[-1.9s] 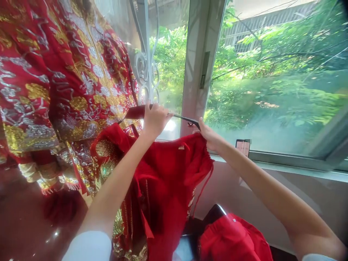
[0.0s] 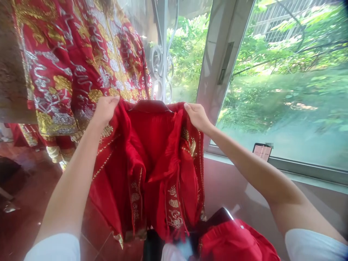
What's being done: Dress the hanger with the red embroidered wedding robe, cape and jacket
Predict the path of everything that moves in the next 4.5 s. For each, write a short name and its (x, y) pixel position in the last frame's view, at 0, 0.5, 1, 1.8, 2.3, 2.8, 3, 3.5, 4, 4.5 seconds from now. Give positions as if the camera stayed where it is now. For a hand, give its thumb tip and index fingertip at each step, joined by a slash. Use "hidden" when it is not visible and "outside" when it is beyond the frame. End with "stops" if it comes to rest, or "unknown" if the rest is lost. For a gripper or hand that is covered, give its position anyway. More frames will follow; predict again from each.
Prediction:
red skirt with gold embroidery and drawstring: (152, 167) (152, 169) (153, 169) (156, 173) (148, 173) (154, 180) (158, 179) (158, 168) (157, 167) (161, 167)
left hand: (121, 100)/(115, 109) (119, 111)/(117, 122) unknown
right hand: (182, 103)/(190, 113) (187, 111)/(198, 123) (195, 110)/(196, 122) (169, 118)/(171, 107) (142, 101)/(156, 106) (144, 103)/(156, 105) (144, 103)/(156, 105) (178, 117)/(176, 115) (193, 108)/(191, 111) (231, 151)/(224, 145)

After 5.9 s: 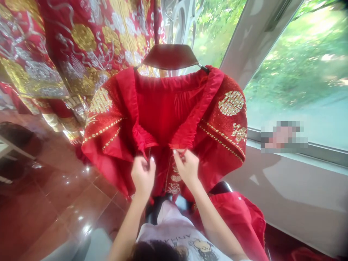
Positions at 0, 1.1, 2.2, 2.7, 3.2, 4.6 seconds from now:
left hand: (153, 158)/(149, 163) (161, 176)/(160, 175) (159, 163)/(161, 166) unknown
right hand: (176, 152)/(175, 156) (160, 175)/(162, 178) (161, 159)/(159, 166) (163, 149)/(158, 155) (159, 143)/(155, 150) (166, 154)/(166, 159)

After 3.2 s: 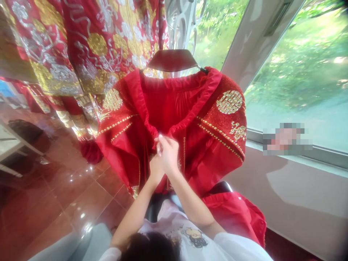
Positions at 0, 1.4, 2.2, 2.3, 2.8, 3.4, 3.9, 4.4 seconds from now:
red skirt with gold embroidery and drawstring: (169, 134) (166, 132) (166, 134) (166, 133) (170, 134) (169, 139) stops
left hand: (164, 156)/(165, 159) (158, 158)/(162, 154) (160, 144)/(152, 143) (155, 146)/(146, 146) (61, 194)/(74, 172) (163, 142)/(155, 153) (176, 141)/(181, 144) (154, 116)/(143, 126)
right hand: (160, 137)/(157, 144) (166, 148)/(166, 153) (163, 153)/(162, 158) (162, 153)/(162, 158) (162, 156)/(164, 163) (175, 146)/(173, 146) (175, 140)/(173, 144) (189, 122)/(187, 124)

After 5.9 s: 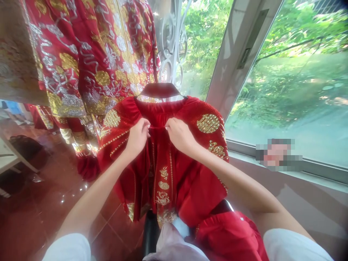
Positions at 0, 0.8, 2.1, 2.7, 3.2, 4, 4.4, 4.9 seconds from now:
left hand: (148, 125)/(149, 127) (139, 119)/(135, 123) (153, 120)/(154, 122) (153, 116)/(152, 117) (149, 120)/(145, 123) (156, 123)/(160, 118) (156, 120)/(158, 123) (156, 120)/(156, 116)
right hand: (171, 127)/(167, 130) (184, 121)/(184, 120) (162, 117)/(160, 95) (167, 112)/(171, 91) (165, 118)/(165, 102) (166, 122)/(164, 108) (167, 123)/(155, 114) (169, 136)/(173, 120)

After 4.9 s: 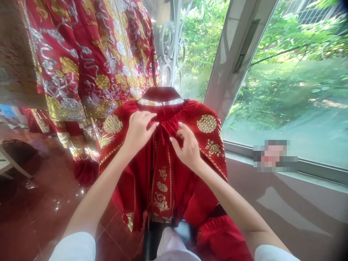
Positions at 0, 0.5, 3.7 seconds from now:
red skirt with gold embroidery and drawstring: (162, 159) (164, 162) (153, 172)
plain red cloth garment: (222, 240) (222, 240) outside
left hand: (157, 123)/(157, 119) (153, 120)/(151, 123) (227, 228)/(224, 221)
right hand: (170, 139)/(175, 123) (180, 122)/(181, 112) outside/(295, 249)

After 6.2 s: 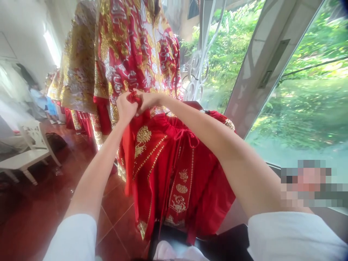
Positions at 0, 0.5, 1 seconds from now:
plain red cloth garment: (129, 141) (151, 109) (160, 117)
left hand: (137, 100)/(136, 101) (152, 122)/(148, 103) (153, 133)/(152, 119)

